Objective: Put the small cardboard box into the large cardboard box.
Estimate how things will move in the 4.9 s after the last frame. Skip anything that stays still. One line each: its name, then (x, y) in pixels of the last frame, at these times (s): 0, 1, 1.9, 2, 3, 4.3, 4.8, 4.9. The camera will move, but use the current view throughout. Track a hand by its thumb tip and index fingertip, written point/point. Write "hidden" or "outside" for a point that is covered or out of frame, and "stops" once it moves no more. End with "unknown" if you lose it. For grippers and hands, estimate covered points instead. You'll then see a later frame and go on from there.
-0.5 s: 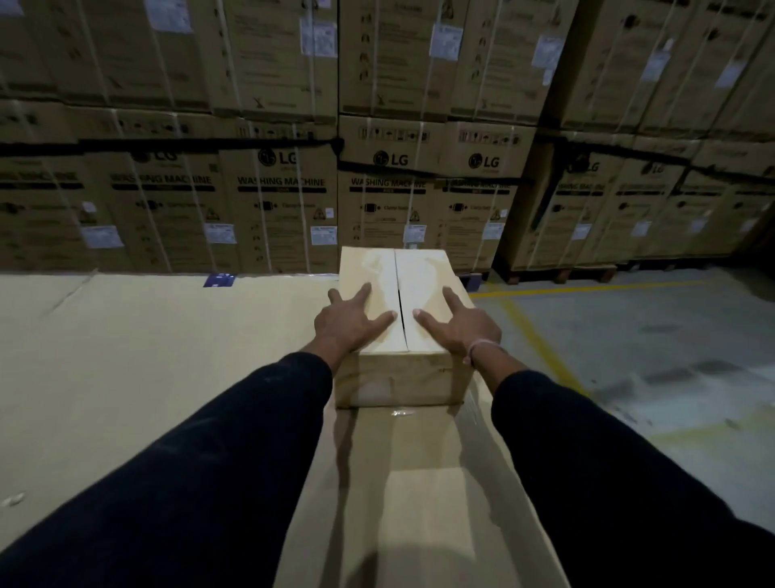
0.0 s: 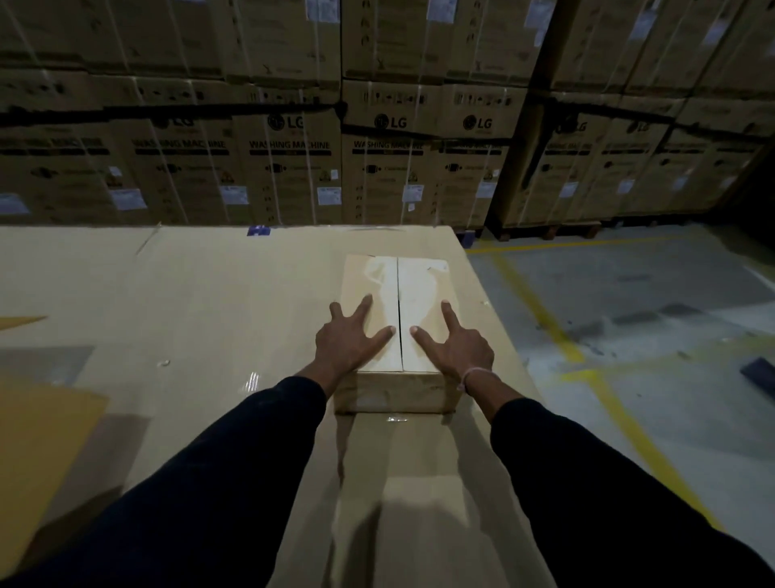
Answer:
small cardboard box: (400, 327) outside hidden hidden hidden outside outside outside
left hand: (393, 329)/(366, 296) outside unknown
right hand: (414, 325)/(448, 302) outside unknown

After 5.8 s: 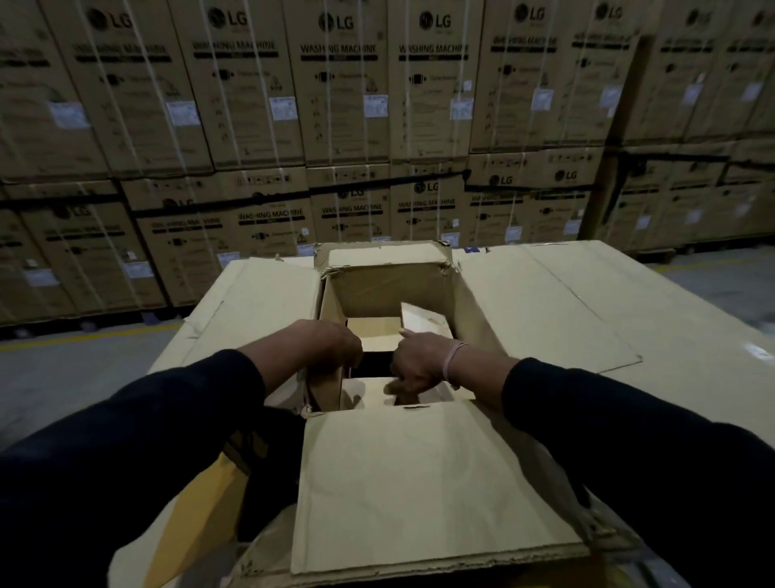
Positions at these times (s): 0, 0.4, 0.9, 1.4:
small cardboard box: (387, 363) (406, 362) (401, 344) (399, 348)
left hand: (344, 368)/(345, 363) (382, 376)/(375, 377) (371, 305)/(382, 287) (382, 305)/(390, 287)
right hand: (387, 387)/(411, 380) (432, 396)/(448, 387) (406, 373)/(430, 376) (432, 394)/(431, 367)

